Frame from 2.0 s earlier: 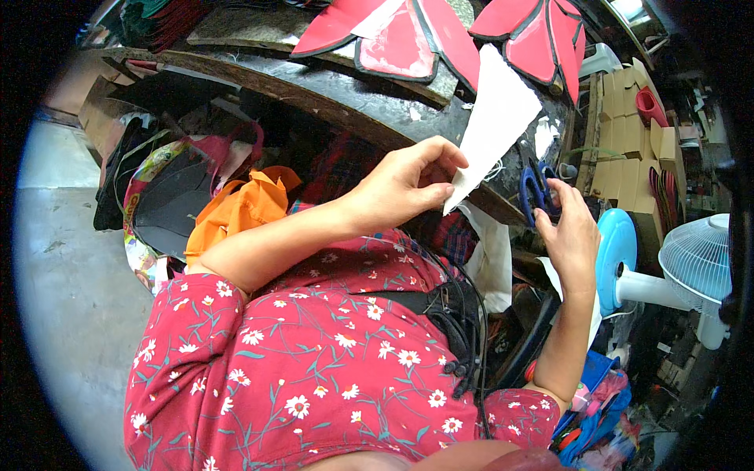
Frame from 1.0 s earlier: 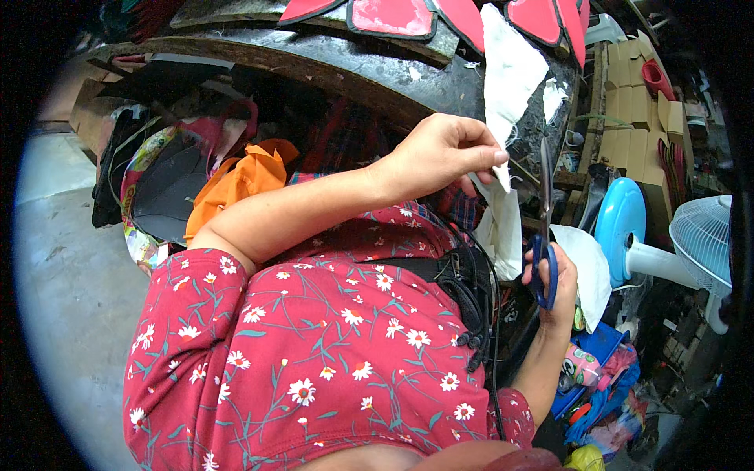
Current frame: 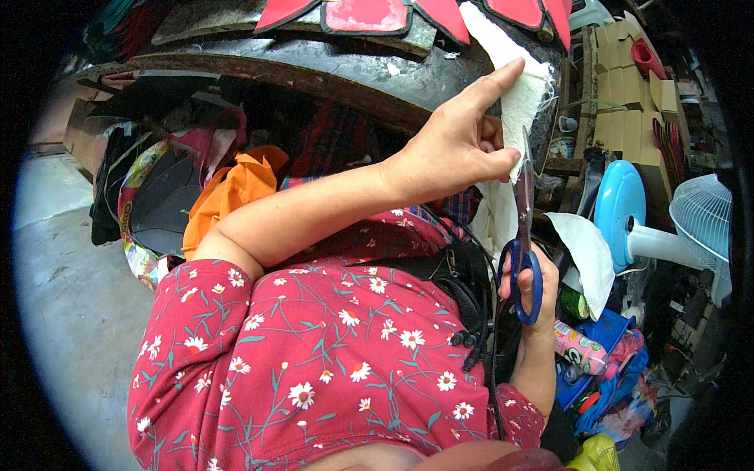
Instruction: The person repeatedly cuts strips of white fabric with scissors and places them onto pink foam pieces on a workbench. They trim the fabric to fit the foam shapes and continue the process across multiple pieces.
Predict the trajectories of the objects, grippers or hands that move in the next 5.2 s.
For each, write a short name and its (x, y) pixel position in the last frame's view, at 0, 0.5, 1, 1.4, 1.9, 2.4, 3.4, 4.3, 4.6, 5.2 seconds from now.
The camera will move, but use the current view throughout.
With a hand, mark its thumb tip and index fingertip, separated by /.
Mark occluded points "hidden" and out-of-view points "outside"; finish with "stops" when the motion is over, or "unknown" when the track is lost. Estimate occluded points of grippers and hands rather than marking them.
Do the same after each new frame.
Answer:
blue-handled scissors: (524, 245) (525, 241) (525, 235) (523, 233) (519, 231) (520, 223) (508, 213) (504, 177) stops
white fabric piece: (521, 88) (520, 90) (529, 101) (510, 76) (529, 111) (527, 105) (497, 95) (499, 78) (490, 75) (483, 71)
left hand: (514, 159)/(516, 65) (509, 165)/(511, 66) (507, 187)/(519, 85) (509, 140)/(517, 87) (506, 168)/(509, 66) (504, 182)/(516, 80) (494, 113)/(483, 36) (487, 105)/(470, 22) stops
right hand: (523, 274)/(505, 266) (530, 274)/(504, 266) (537, 266)/(502, 260) (533, 265)/(504, 265) (532, 263)/(495, 252) (529, 253)/(497, 250) (517, 236)/(493, 246) (517, 194)/(484, 207) (514, 189)/(484, 209) (517, 196)/(486, 213)

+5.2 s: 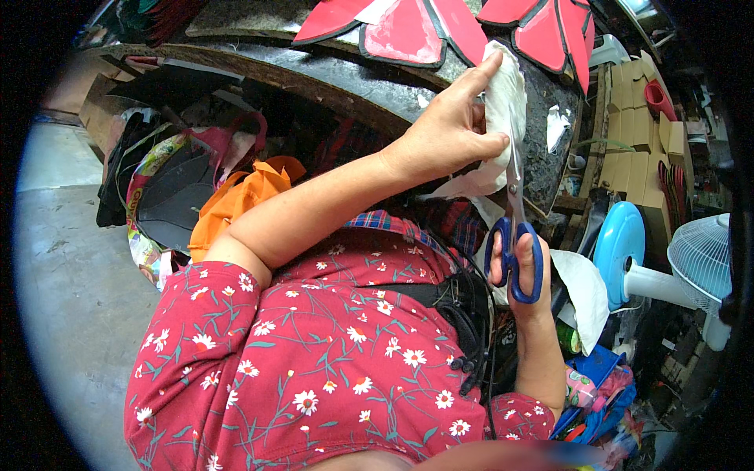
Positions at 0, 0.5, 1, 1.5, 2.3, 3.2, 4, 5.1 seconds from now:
blue-handled scissors: (516, 214) (523, 197) (552, 165) (577, 130) (569, 154) (558, 122) stops
white fabric piece: (505, 112) (516, 120) (539, 114) (528, 100) (508, 116) (503, 119) (508, 103) (520, 115)
pink foam piece with black edging: (401, 28) (401, 28) (401, 28) (401, 28) (401, 28) (401, 28) (402, 16) (414, 14)
long white fabric strip: hidden hidden hidden (494, 148) (437, 93) (446, 114) (550, 71) (447, 27)
left hand: (508, 145)/(497, 58) (508, 158)/(504, 68) (537, 149)/(539, 59) (523, 93)/(541, 51) (480, 77)/(515, 71) (462, 79)/(462, 19) (406, 83)/(428, 65) (398, 80)/(411, 59)
right hand: (526, 234)/(494, 247) (535, 209)/(501, 226) (562, 167)/(526, 184) (590, 134)/(554, 149) (554, 166)/(557, 179) (544, 73)/(552, 35) (556, 54)/(556, 26) (464, 21)/(463, 11)

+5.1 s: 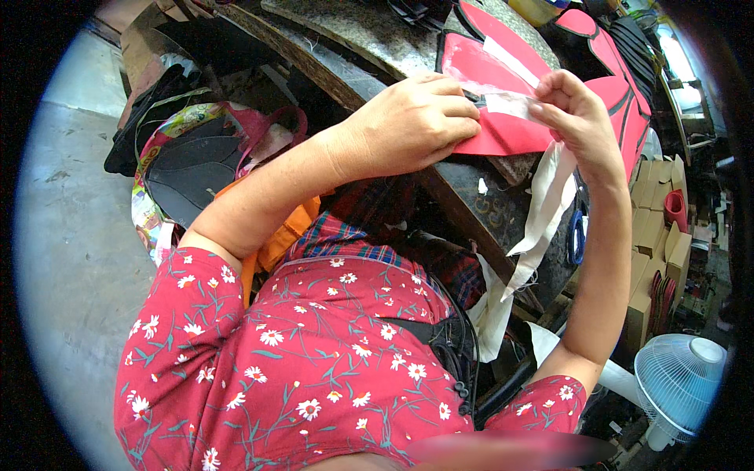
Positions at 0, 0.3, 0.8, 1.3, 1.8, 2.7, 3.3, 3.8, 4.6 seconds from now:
white fabric piece: (548, 212) (550, 227) (555, 218) (555, 224) (559, 225) (564, 238) (574, 218) (572, 217) (626, 167)
pink foam piece with black edging: (495, 85) (500, 88) (513, 98) (512, 100) (495, 93) (488, 96) (492, 98) (490, 95) (493, 89)
long white fabric strip: (518, 107) (517, 114) (524, 112) (528, 124) (530, 126) (537, 139) stops
left hand: (453, 142)/(474, 128) (456, 150)/(480, 135) (473, 163)/(488, 120) (502, 164)/(500, 117) (489, 169)/(509, 118) (497, 169)/(516, 121) (502, 168)/(523, 127) stops
right hand: (534, 106)/(537, 94) (524, 110)/(526, 97) (559, 108)/(561, 92) (548, 120)/(552, 112) (548, 120)/(550, 110) (577, 145)/(571, 118) (574, 143)/(579, 109) (586, 167)/(586, 145) (634, 137)/(636, 112)

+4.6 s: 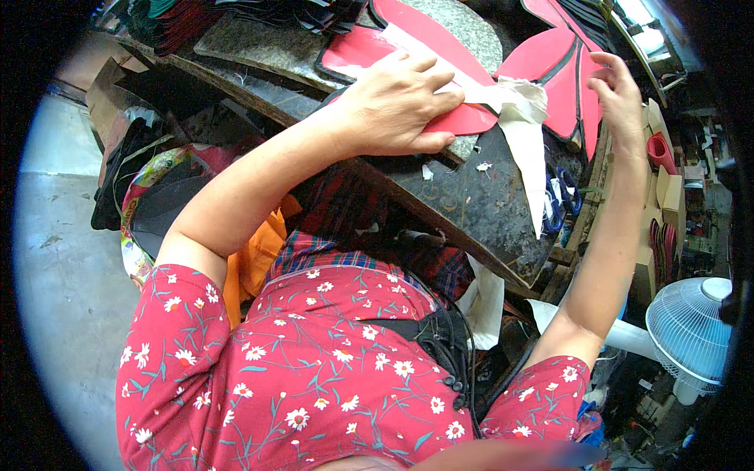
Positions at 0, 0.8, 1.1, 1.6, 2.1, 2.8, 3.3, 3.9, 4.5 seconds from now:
blue-handled scissors: (557, 188) (557, 188) (557, 188) (557, 188) (557, 188) (557, 188) (557, 188) (534, 181) (538, 188)
pink foam piece with black edging: (418, 61) (419, 62) (419, 65) (414, 67) (409, 68) (403, 78) (406, 74) (404, 85) (397, 80)
long white fabric strip: (477, 94) (483, 99) (483, 100) (487, 104) (484, 102) (421, 87) (422, 86) (423, 97) (447, 105)
right hand: (584, 75)/(581, 51) (621, 71)/(632, 54) (499, 96)/(499, 67) (506, 115)/(507, 97) (500, 117)/(510, 77) (482, 111)/(484, 73) (473, 116)/(473, 79) (548, 175)/(555, 153) (546, 209)/(556, 201)

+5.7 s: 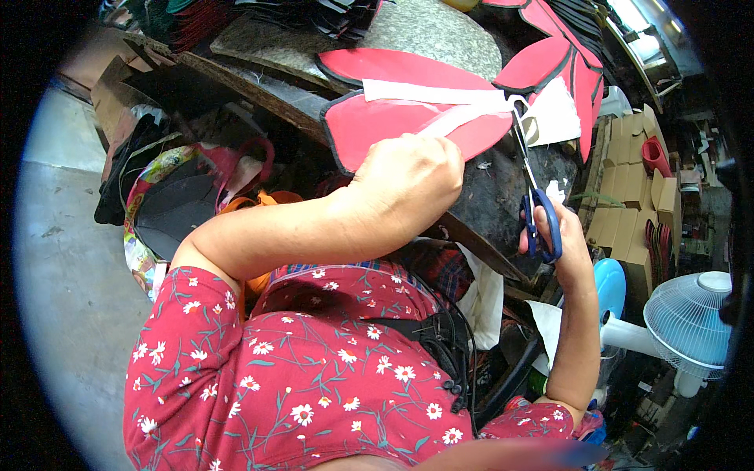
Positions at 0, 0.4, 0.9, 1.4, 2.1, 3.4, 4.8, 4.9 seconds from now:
blue-handled scissors: (534, 194) (539, 202) (528, 198) (509, 169) (502, 165) (530, 185) stops
pink foam piece with black edging: (412, 108) (411, 109) (412, 104) outside outside outside stops
left hand: (428, 171)/(429, 161) (433, 172)/(431, 160) (442, 170)/(434, 159) outside outside (514, 130)/(517, 123) (539, 142)/(532, 128) (539, 145)/(534, 131)
right hand: (532, 203)/(523, 214) (532, 215)/(532, 222) (529, 200)/(532, 209) (518, 181)/(535, 169) (512, 183)/(527, 170) (547, 158)/(557, 149) (572, 146)/(590, 132) (557, 141)/(580, 125)

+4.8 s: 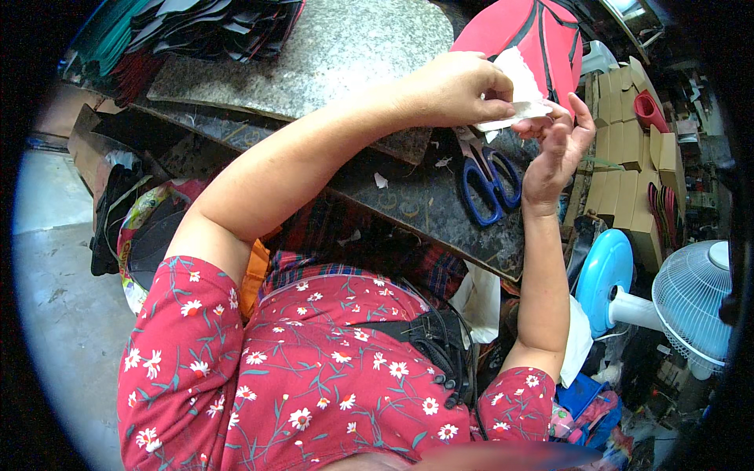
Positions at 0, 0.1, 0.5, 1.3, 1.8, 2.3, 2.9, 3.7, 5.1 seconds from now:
blue-handled scissors: (483, 172) (483, 172) (483, 172) (483, 172) (483, 172) (483, 172) (483, 172) (483, 172) (505, 280)
white fabric piece: (520, 88) (519, 85) (514, 98) (523, 96) (500, 116) (491, 109) stops
pink foam piece with black edging: (530, 42) (530, 42) (530, 42) (530, 42) (530, 42) (534, 43) (555, 12) (359, 81) (376, 84)
short white fabric strip: (518, 115) (520, 118) (524, 94) (564, 125) (538, 163) (501, 175) (501, 175) (536, 136) hidden
left hand: (510, 116)/(501, 101) (511, 119)/(504, 104) (500, 98)/(497, 89) (517, 79)/(517, 74) (492, 97)/(483, 77) (473, 74)/(467, 53) outside (294, 85)/(291, 69) (439, 170)/(449, 150)
right hand: (546, 115)/(568, 95) (528, 112)/(554, 89) (569, 113)/(580, 103) (568, 120)/(585, 112) (567, 139)/(575, 94) (542, 80)/(576, 59) (617, 54)/(666, 47) (560, 123)/(566, 91) (545, 280)/(512, 279)

